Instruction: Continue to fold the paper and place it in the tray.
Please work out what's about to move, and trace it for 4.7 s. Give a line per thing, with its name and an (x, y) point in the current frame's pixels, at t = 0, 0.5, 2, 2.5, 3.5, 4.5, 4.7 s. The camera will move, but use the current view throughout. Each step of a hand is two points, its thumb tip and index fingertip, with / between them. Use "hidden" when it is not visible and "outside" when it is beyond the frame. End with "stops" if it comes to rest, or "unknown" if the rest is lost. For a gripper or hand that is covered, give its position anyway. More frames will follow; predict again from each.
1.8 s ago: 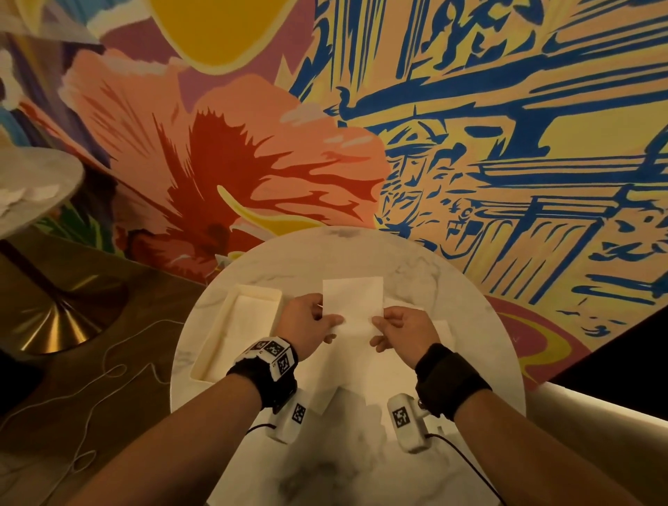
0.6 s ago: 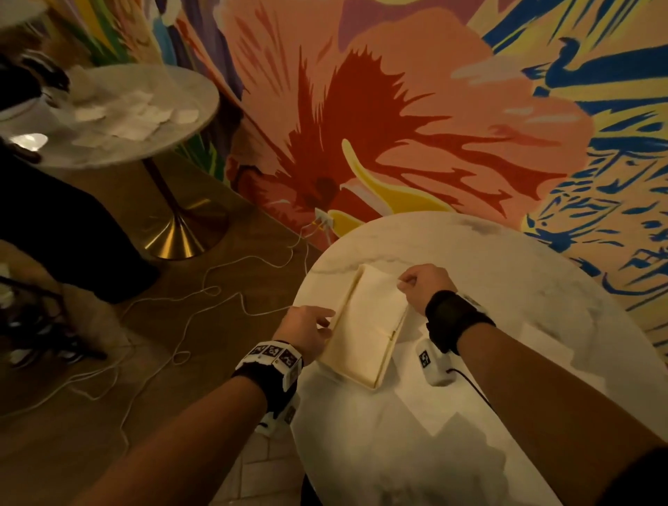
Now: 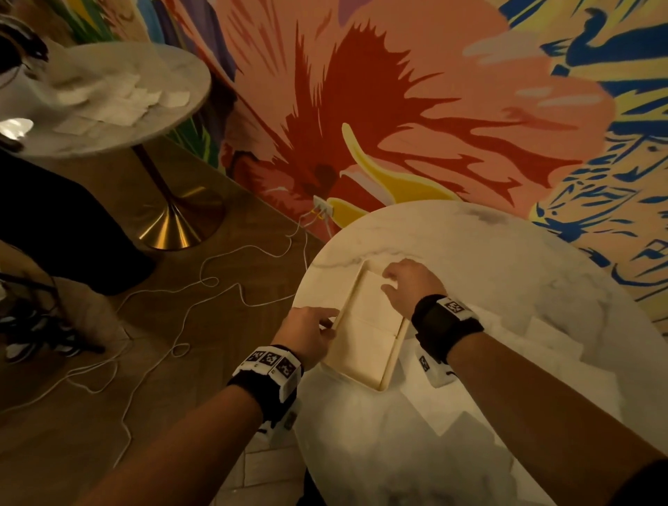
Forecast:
white paper sheet: hidden hidden (599, 450) (615, 449) (566, 404) (543, 359) (513, 351)
left hand: (331, 327)/(340, 311) (330, 328)/(340, 309) (581, 476)/(571, 439) (597, 459)/(580, 398) (563, 388)/(549, 378) (528, 372)/(524, 335) (499, 358)/(491, 323)
right hand: (383, 283)/(384, 271) (366, 313)/(363, 285) (625, 457)/(628, 459) (648, 447)/(661, 462) (591, 391)/(592, 395) (537, 384)/(557, 350) (535, 380)/(541, 357)

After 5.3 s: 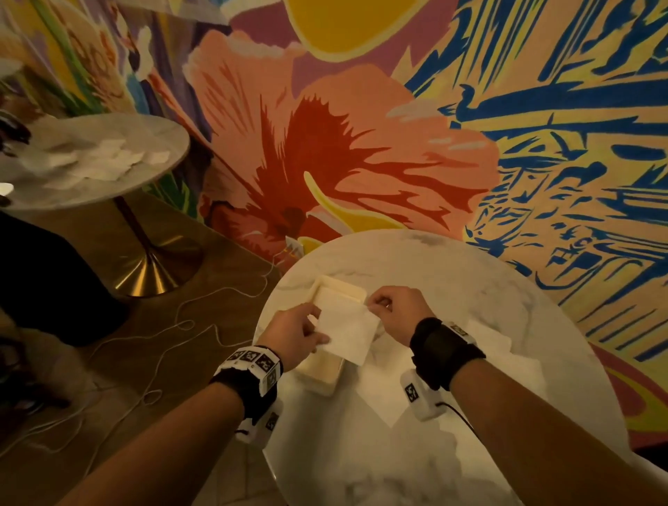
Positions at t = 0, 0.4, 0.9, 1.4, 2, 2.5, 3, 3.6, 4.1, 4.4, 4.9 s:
white paper sheet: (345, 327) (319, 332) (312, 340) (316, 349) stops
white paper sheet: hidden hidden hidden hidden (469, 410) (469, 410) (472, 401) (465, 369) (439, 344) (432, 351) (445, 321)
left hand: (328, 336)/(323, 319) (279, 342)/(284, 324) (278, 345)/(283, 334) (278, 342)/(279, 324) (426, 366)/(423, 326) (489, 431)/(479, 372) (496, 401)/(477, 357) (486, 354)/(483, 358) (470, 344)/(464, 340) (441, 323)/(442, 325) (452, 336)/(449, 314)
right hand: (372, 306)/(369, 308) (345, 313)/(342, 316) (333, 335)/(331, 341) (330, 328)/(330, 323) (492, 394)/(488, 390) (528, 417)/(534, 405) (539, 402)/(532, 395) (527, 365)/(524, 364) (470, 344)/(465, 347) (476, 336)/(469, 332) (447, 349)/(466, 317)

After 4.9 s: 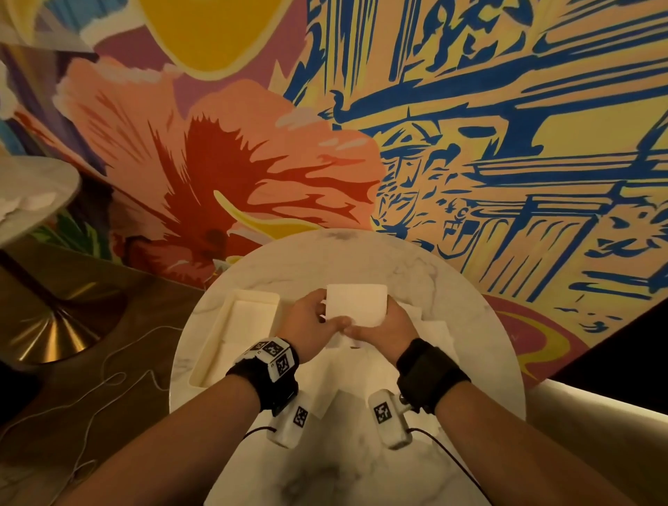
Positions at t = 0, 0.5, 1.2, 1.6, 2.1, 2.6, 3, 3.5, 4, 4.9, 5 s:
white paper sheet: (356, 306) (333, 303) (269, 326) (258, 313) (253, 322) stops
white paper sheet: hidden hidden hidden hidden hidden hidden hidden (402, 378) (402, 378) (394, 372) (390, 368)
left hand: (346, 316)/(342, 297) (319, 322)/(313, 308) (237, 338)/(233, 328) (201, 350)/(209, 332) (199, 350)/(208, 331) (197, 356)/(210, 332) (200, 349)/(209, 331) (283, 319)/(290, 315) (380, 367)/(381, 353) (378, 356)/(382, 350) (373, 350)/(378, 346)
right hand: (343, 329)/(358, 297) (349, 317)/(349, 315) (277, 303)/(278, 304) (264, 289)/(264, 290) (257, 301)/(262, 293) (237, 333)/(235, 309) (232, 322)/(233, 301) (377, 334)/(378, 333) (437, 377)/(438, 373) (424, 369)/(426, 357) (416, 362)/(418, 347)

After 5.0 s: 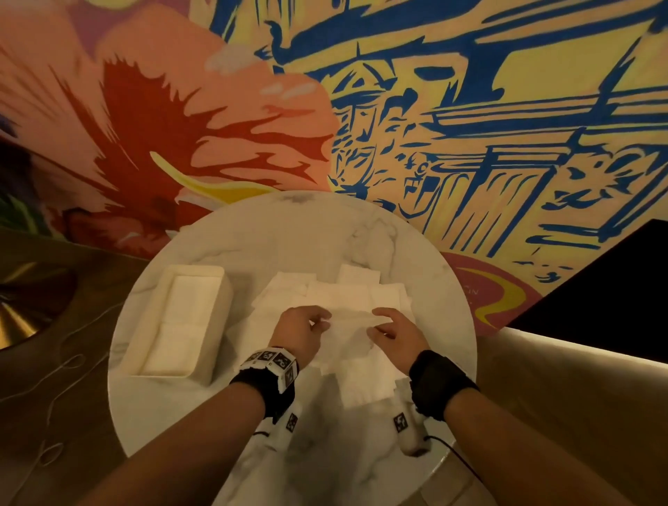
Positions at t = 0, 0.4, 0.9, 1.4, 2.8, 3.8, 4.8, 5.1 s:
white paper sheet: (350, 332) (324, 314) (312, 307) (305, 296) (185, 321) (173, 348) stops
left hand: (323, 320)/(328, 315) (296, 301)/(301, 303) (298, 301)/(303, 305) (279, 310)/(273, 295) (117, 346)/(124, 333) (117, 360)/(127, 344) (318, 329)/(318, 319) (344, 342)/(338, 326)
right hand: (367, 329)/(370, 313) (338, 303)/(337, 304) (305, 302)/(304, 305) (310, 284)/(313, 275) (187, 294)/(190, 295) (191, 323)/(197, 329) (376, 326)/(377, 320) (376, 337)/(382, 320)

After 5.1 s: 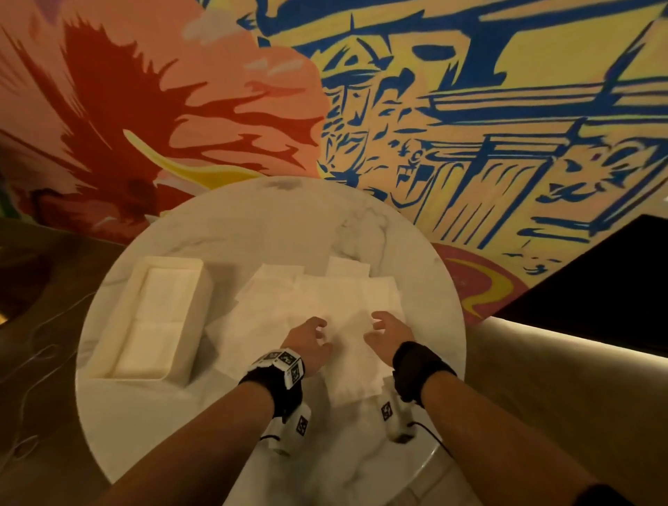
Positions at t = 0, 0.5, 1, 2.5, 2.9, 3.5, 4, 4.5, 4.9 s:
white paper sheet: (350, 334) (347, 324) (319, 310) (201, 293) (174, 282) (176, 294) (168, 294) stops
left hand: (333, 340)/(326, 323) (330, 313)/(328, 303) (315, 297)/(307, 294) (179, 300)/(168, 275) (104, 328)/(108, 313) (106, 329)/(111, 317) (105, 329)/(113, 316) (106, 328)/(114, 315) (150, 294)/(150, 278)
right hand: (366, 334)/(372, 316) (374, 313)/(364, 307) (328, 296)/(327, 298) (215, 264)/(211, 264) (188, 251)/(187, 253) (180, 264)/(182, 264) (146, 307)/(142, 287) (151, 308)/(141, 289) (225, 280)/(221, 273)

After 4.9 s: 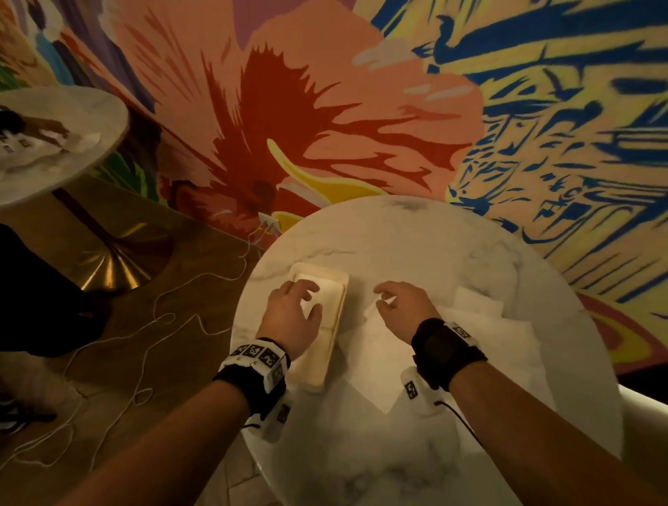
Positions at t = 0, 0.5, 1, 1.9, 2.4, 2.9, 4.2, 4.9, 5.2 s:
white paper sheet: hidden (477, 373) (485, 374) (480, 384) (462, 380) (454, 355) (417, 375) (432, 357) (426, 368)
left hand: (319, 304)/(319, 287) (449, 380)/(442, 364) (469, 388)/(455, 367) (453, 366)/(454, 359) (434, 348)/(439, 344) (427, 322)/(435, 329) (402, 380)/(391, 352) (434, 347)/(426, 334) (427, 324)/(419, 326)
right hand: (379, 301)/(373, 292) (513, 379)/(507, 373) (513, 385)/(512, 373) (503, 376)/(507, 369) (505, 368)/(508, 368) (469, 338)/(468, 333) (439, 371)/(432, 365) (445, 340)/(444, 343) (444, 333)/(445, 327)

